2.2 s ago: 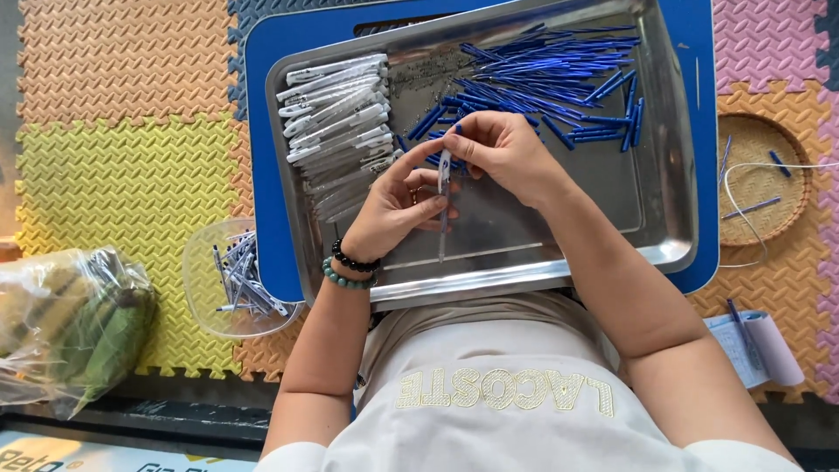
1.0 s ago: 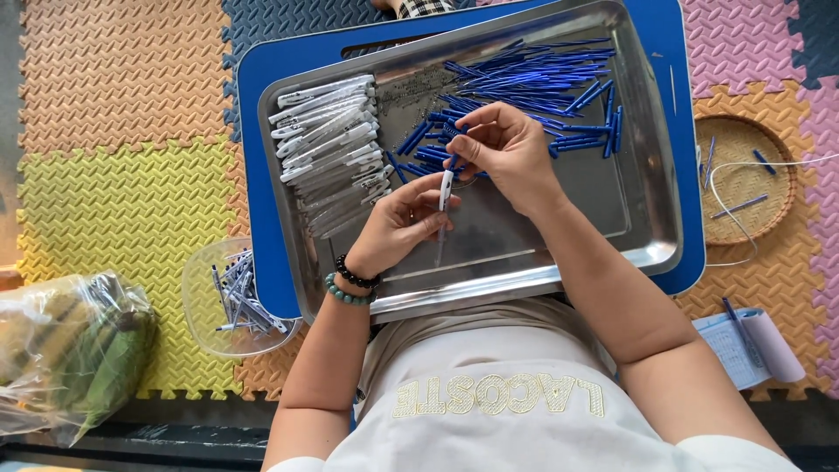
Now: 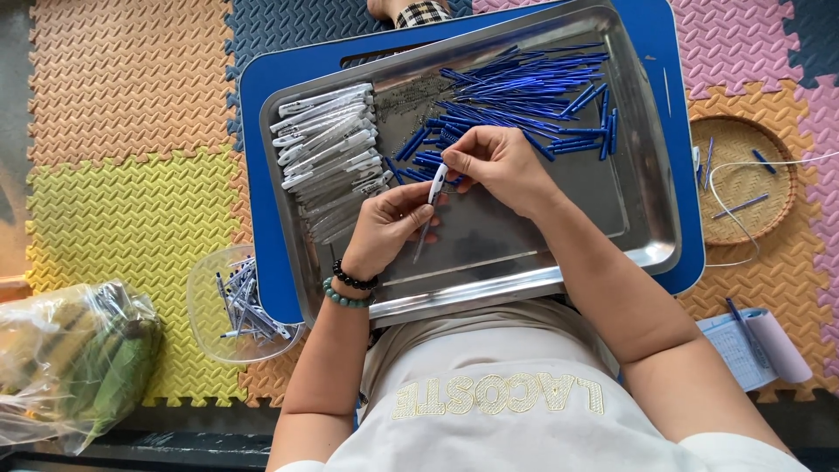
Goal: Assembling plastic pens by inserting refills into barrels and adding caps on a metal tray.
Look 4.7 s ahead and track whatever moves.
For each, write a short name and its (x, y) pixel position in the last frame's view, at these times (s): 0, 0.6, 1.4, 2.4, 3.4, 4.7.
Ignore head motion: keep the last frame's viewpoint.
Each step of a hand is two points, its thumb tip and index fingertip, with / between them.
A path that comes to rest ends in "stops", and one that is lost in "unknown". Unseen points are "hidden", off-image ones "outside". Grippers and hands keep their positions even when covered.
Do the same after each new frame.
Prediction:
white and clear pen barrel: (430, 206) (433, 206) (437, 207) (433, 204) (335, 189) hidden
left hand: (425, 208)/(428, 184) (429, 208)/(432, 187) (433, 211)/(435, 187) (433, 209)/(435, 181) (334, 208)/(323, 177) (412, 200)/(414, 170)
right hand: (445, 155)/(447, 156) (446, 157)/(448, 159) (445, 157)/(459, 167) (448, 155)/(447, 148) (474, 112)/(469, 108) (476, 128)/(477, 111)

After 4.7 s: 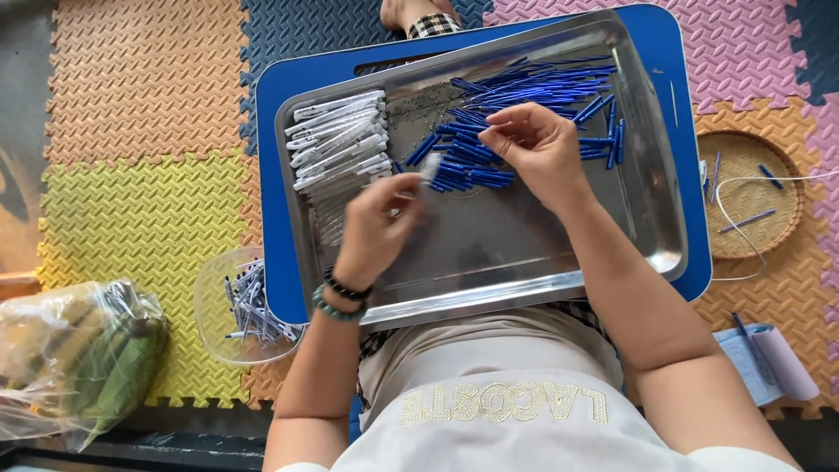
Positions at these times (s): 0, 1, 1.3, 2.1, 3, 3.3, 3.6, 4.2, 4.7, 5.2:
white and clear pen barrel: (422, 184) (436, 196) (434, 199) (430, 201) (431, 207) (445, 225) (433, 203) (425, 199) (433, 213) (444, 224)
left hand: (420, 204)/(423, 175) (439, 209)/(434, 180) (439, 209)/(431, 178) (430, 202)/(428, 177) (433, 210)/(433, 184) (442, 229)/(450, 203) (431, 210)/(432, 180) (424, 203)/(422, 174) (434, 218)/(435, 185) (442, 231)/(449, 197)
right hand: (485, 136)/(486, 119) (502, 132)/(502, 128) (510, 141)/(514, 136) (503, 139)/(504, 136) (494, 136)/(490, 140) (487, 149)/(479, 151) (468, 153)/(459, 139) (472, 158)/(474, 157) (473, 159)/(470, 157) (473, 166)/(480, 148)

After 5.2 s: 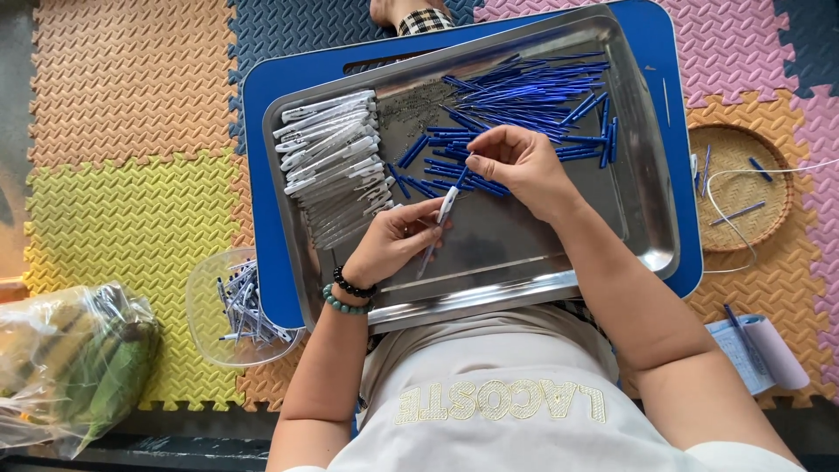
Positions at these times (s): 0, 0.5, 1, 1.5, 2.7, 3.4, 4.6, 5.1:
white and clear pen barrel: (439, 224) (439, 223) (438, 218) (438, 218) (441, 222) (443, 223) (412, 197) (216, 230)
left hand: (438, 231)/(444, 197) (438, 228)/(443, 195) (437, 221)/(441, 193) (437, 222)/(441, 194) (441, 225)/(445, 197) (447, 231)/(448, 202) (404, 189)/(417, 175) (222, 241)/(217, 231)
right hand: (468, 166)/(475, 148) (463, 169)/(464, 162) (459, 172)/(459, 172) (459, 172)/(459, 174) (460, 169)/(465, 183) (459, 167)/(474, 198) (465, 148)/(455, 155) (392, 148)/(396, 155)

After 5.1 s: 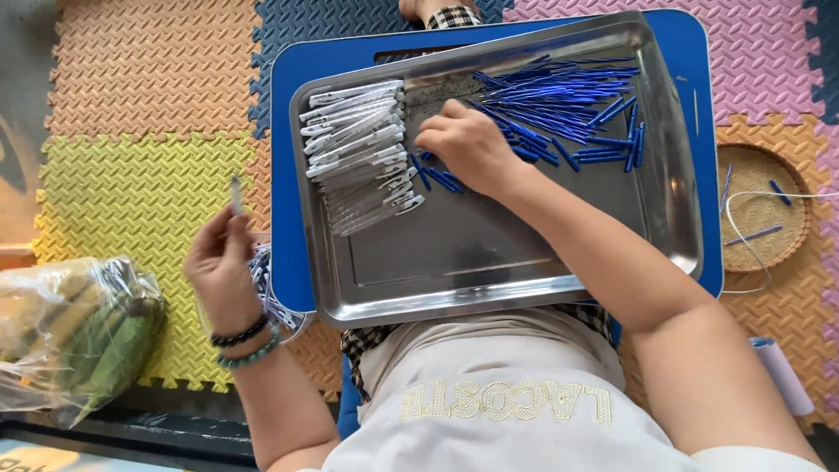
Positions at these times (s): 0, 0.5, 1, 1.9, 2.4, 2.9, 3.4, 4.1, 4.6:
white and clear pen barrel: hidden hidden hidden (435, 131) (430, 138) (470, 194) (467, 196) (459, 197) (449, 196)
left hand: (242, 219)/(237, 208) (258, 204)/(248, 187) (360, 158)/(363, 148) (442, 143)/(450, 138) (431, 152)/(436, 131) (468, 200)/(476, 173) (466, 201)/(474, 174) (456, 197)/(461, 174) (445, 194)/(455, 169)
right hand: (418, 139)/(421, 146) (427, 149)/(442, 143) (486, 151)/(492, 145) (472, 157)/(473, 147) (491, 146)/(494, 139) (501, 138)/(509, 134) (491, 158)/(491, 157) (521, 147)/(527, 141) (548, 112)/(534, 114)

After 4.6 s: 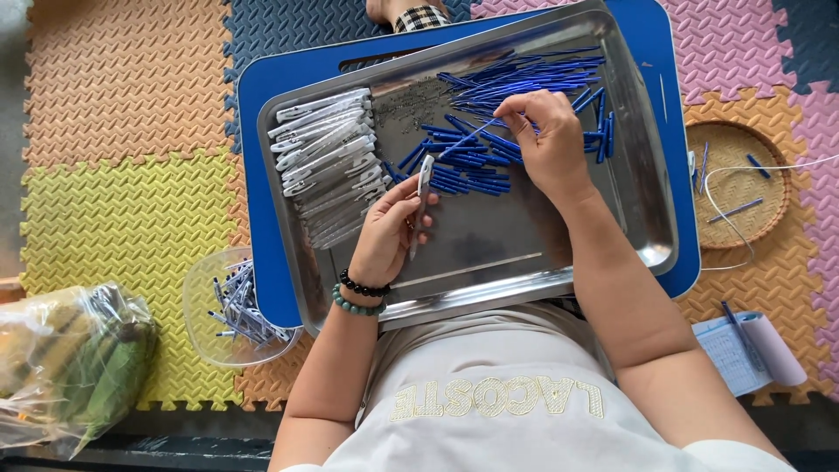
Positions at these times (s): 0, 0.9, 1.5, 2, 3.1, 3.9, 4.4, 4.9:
white and clear pen barrel: (421, 201) (428, 204) (440, 211) (423, 197) (447, 218) stops
thin blue ink refill: (471, 135) (476, 138) (464, 165) hidden hidden hidden hidden hidden
left hand: (416, 200)/(424, 173) (422, 207)/(433, 181) (437, 217)/(448, 188) (419, 200)/(423, 175) (443, 220)/(451, 197) (442, 220)/(448, 197) (442, 221)/(448, 198) (446, 221)/(454, 191)
right hand: (508, 110)/(493, 113) (510, 109)/(495, 114) (468, 152)/(474, 144) (471, 167)/(471, 159) (470, 144)/(466, 133) (475, 144)/(469, 139) (469, 150)/(470, 146) (466, 167)/(462, 147)

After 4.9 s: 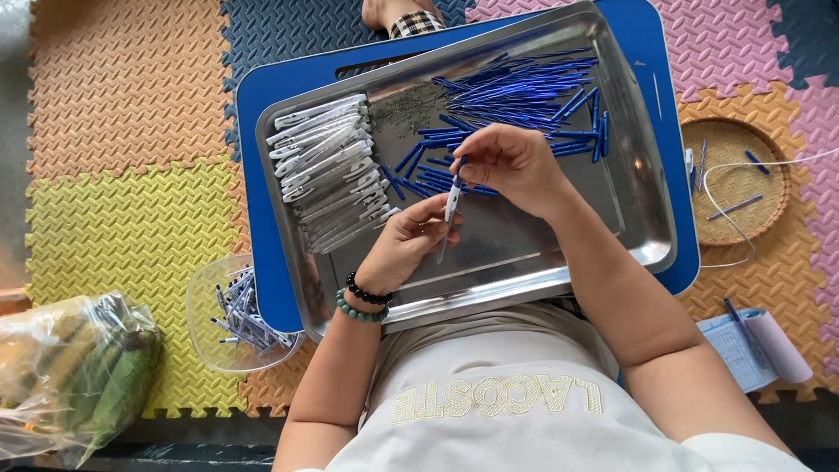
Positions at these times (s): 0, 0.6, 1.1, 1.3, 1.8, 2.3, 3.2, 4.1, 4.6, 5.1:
white and clear pen barrel: (448, 218) (441, 216) (441, 217) (441, 217) (441, 216) (434, 212) (202, 257) hidden hidden hidden
white and clear pen barrel: hidden hidden hidden hidden hidden hidden hidden hidden (427, 202) (435, 219)
left hand: (444, 224)/(451, 194) (436, 220)/(445, 193) (436, 218)/(442, 195) (437, 218)/(442, 196) (439, 217)/(443, 195) (432, 212)/(439, 190) (207, 267)/(201, 256) (359, 199)/(357, 187) (435, 204)/(432, 182) (437, 214)/(439, 197)
right hand: (462, 170)/(457, 150) (462, 154)/(456, 154) (456, 167)/(459, 173) (456, 166)/(456, 172) (456, 165)/(462, 176) (457, 153)/(457, 168) (383, 151)/(385, 148) (399, 162)/(388, 156) (462, 152)/(465, 140) (444, 176)/(450, 166)

